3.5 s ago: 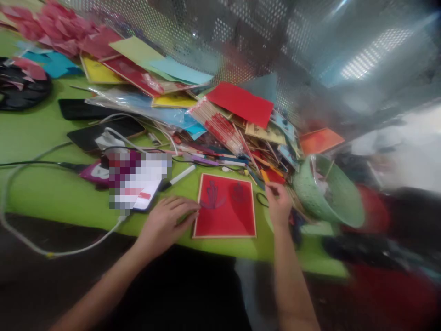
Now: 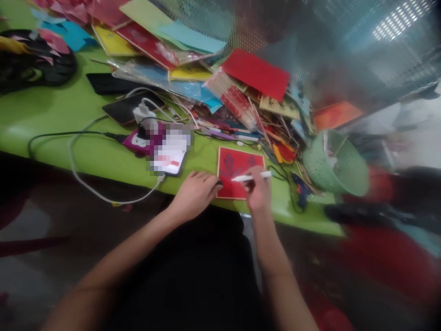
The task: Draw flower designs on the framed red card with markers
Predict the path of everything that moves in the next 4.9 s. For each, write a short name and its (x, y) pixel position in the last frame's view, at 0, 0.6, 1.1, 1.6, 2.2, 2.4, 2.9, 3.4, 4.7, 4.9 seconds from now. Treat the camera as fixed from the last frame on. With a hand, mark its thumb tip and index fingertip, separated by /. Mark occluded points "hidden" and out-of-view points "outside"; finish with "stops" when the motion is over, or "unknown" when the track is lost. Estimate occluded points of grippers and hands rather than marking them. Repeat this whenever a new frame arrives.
white marker with teal end: (252, 177) (265, 178) (255, 183) (251, 188) stops
left hand: (219, 184)/(214, 189) (216, 204)/(222, 200) stops
right hand: (254, 167)/(249, 176) (266, 174)/(263, 176) (252, 180)/(250, 179) (243, 186)/(245, 186) (242, 184)/(244, 186) (242, 184)/(243, 186) (241, 184)/(243, 185) (242, 185)/(244, 187) stops

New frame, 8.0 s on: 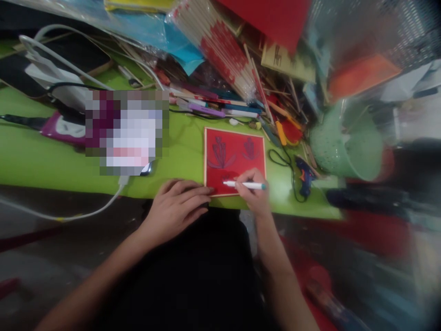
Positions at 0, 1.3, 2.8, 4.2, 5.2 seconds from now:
white marker with teal end: (245, 185) (253, 180) (249, 188) stops
right hand: (235, 183)/(239, 184) (245, 175)/(249, 180) (239, 184)/(243, 187) (243, 181)/(247, 187) (242, 185)/(246, 189)

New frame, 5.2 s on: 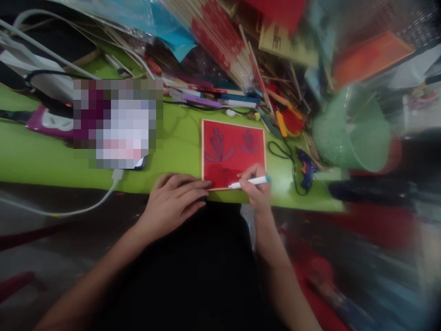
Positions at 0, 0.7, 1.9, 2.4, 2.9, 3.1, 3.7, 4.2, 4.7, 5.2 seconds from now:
right hand: (240, 178)/(244, 182) (239, 180)/(242, 184) (230, 179)/(235, 181) (231, 180)/(235, 182) (234, 179)/(240, 184) (236, 179)/(242, 184) (239, 178)/(244, 183) (242, 175)/(247, 180) (248, 173)/(252, 180) (243, 176)/(248, 181)

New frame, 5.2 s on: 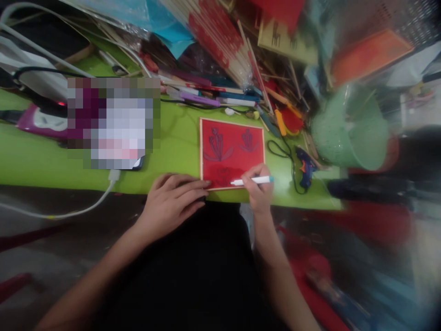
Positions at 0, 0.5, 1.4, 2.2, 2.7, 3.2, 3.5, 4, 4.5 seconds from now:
white marker with teal end: (252, 181) (249, 182) (281, 166) (268, 169) (266, 169) (266, 170) (266, 170) (266, 171) (270, 167)
black marker cap: hidden hidden (201, 197) (197, 191) stops
left hand: (201, 198)/(207, 194) (203, 199)/(206, 194) (201, 197)/(211, 190) (198, 191)/(203, 185) stops
right hand: (242, 176)/(247, 181) (239, 177)/(244, 182) (281, 164)/(277, 161) (261, 165)/(264, 169) (257, 165)/(260, 170) (257, 166)/(261, 169) (258, 166)/(262, 170) (257, 166)/(261, 170) (264, 163)/(267, 166)

